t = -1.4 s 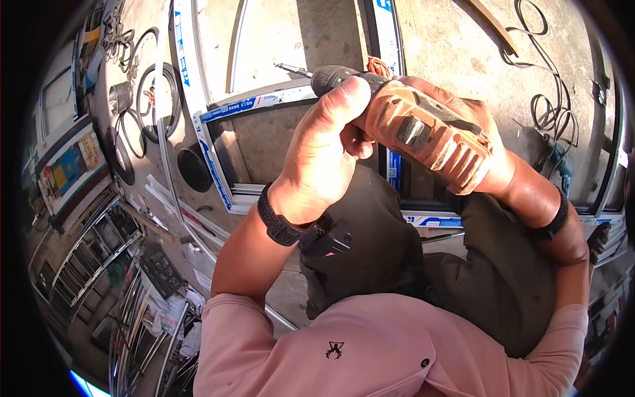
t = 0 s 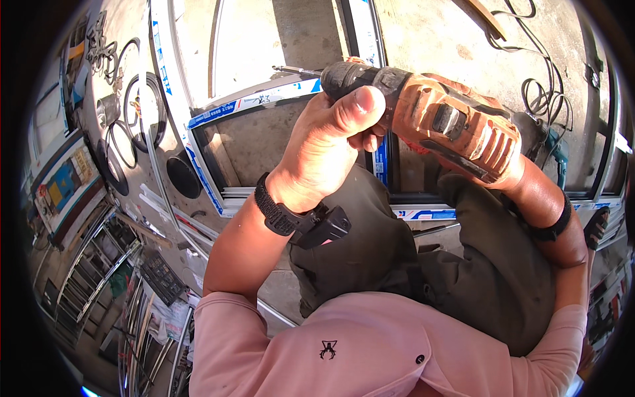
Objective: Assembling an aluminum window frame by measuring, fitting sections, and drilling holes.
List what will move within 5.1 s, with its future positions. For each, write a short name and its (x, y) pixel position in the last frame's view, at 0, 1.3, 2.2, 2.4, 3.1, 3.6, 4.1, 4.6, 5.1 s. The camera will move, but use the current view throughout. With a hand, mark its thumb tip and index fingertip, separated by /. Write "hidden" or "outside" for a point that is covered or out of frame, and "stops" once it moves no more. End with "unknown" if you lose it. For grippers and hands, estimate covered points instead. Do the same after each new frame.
orange cordless drill with red strap: (437, 117) (471, 105) (463, 104) stops
left hand: (354, 96)/(392, 97) (317, 97)/(315, 69) (309, 104)/(311, 73) (304, 102)/(304, 76) (302, 104)/(301, 78) (304, 103)/(301, 78) (297, 105)/(299, 79) (294, 105)/(300, 79) (317, 110)/(333, 75)
right hand: (426, 156)/(414, 92) (470, 116)/(456, 101) (465, 117)/(447, 107) (462, 117)/(446, 110) (463, 117)/(445, 111) (461, 128)/(449, 113) (457, 124)/(447, 117) (460, 123)/(449, 108) (471, 116)/(455, 114)

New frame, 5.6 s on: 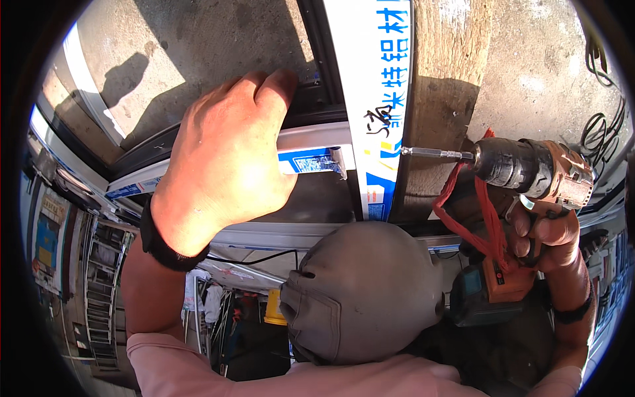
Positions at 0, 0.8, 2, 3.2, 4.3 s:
orange cordless drill with red strap: (531, 198) (534, 194) (523, 185) stops
left hand: (274, 147)/(296, 75) (276, 131)/(292, 69) (372, 110)/(367, 17) (499, 147)/(542, 96) (497, 173)/(525, 111)
right hand: (546, 232)/(520, 188) (544, 212)/(528, 169) (520, 192)/(504, 163) (518, 199)/(503, 168) (524, 210)/(507, 172)

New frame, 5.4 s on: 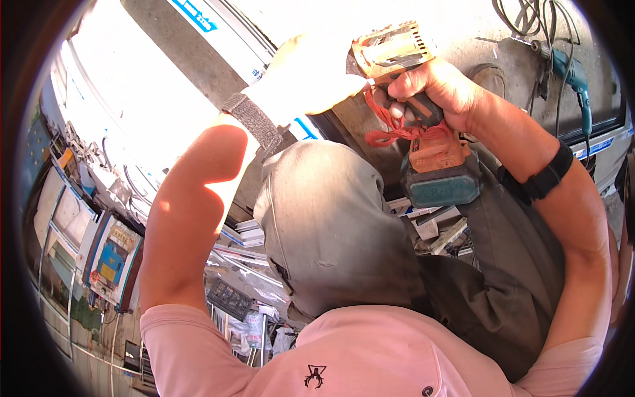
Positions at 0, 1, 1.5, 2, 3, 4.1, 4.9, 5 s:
left hand: (364, 79)/(359, 39) (251, 134)/(245, 103) (253, 134)/(247, 106) (255, 134)/(249, 110) (326, 74)/(326, 22) (360, 76)/(365, 39) (257, 127)/(247, 101) (258, 127)/(247, 102)
right hand: (390, 90)/(374, 80) (400, 87)/(387, 85) (416, 90)/(413, 89) (412, 94)/(409, 87) (394, 89)/(375, 79) (396, 97)/(377, 84) (413, 82)/(406, 87) (415, 82)/(408, 88)

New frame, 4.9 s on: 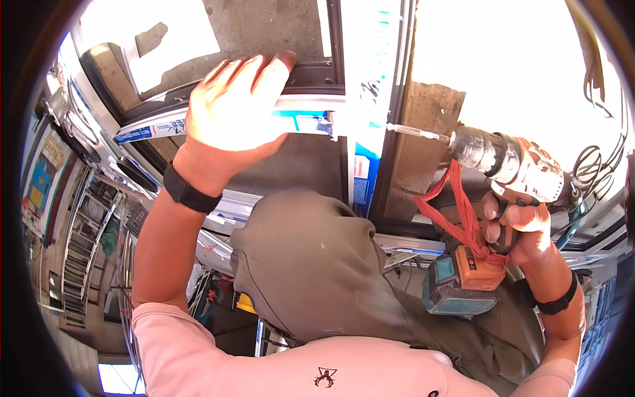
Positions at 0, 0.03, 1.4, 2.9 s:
orange cordless drill with red strap: (501, 197) (502, 194) (514, 196) (574, 173)
left hand: (282, 100)/(289, 56) (283, 101)/(290, 57) (290, 102)/(297, 55) (345, 48)/(322, 42)
right hand: (515, 208)/(491, 178) (516, 210)/(492, 181) (523, 212)/(507, 177) (571, 208)/(584, 187)

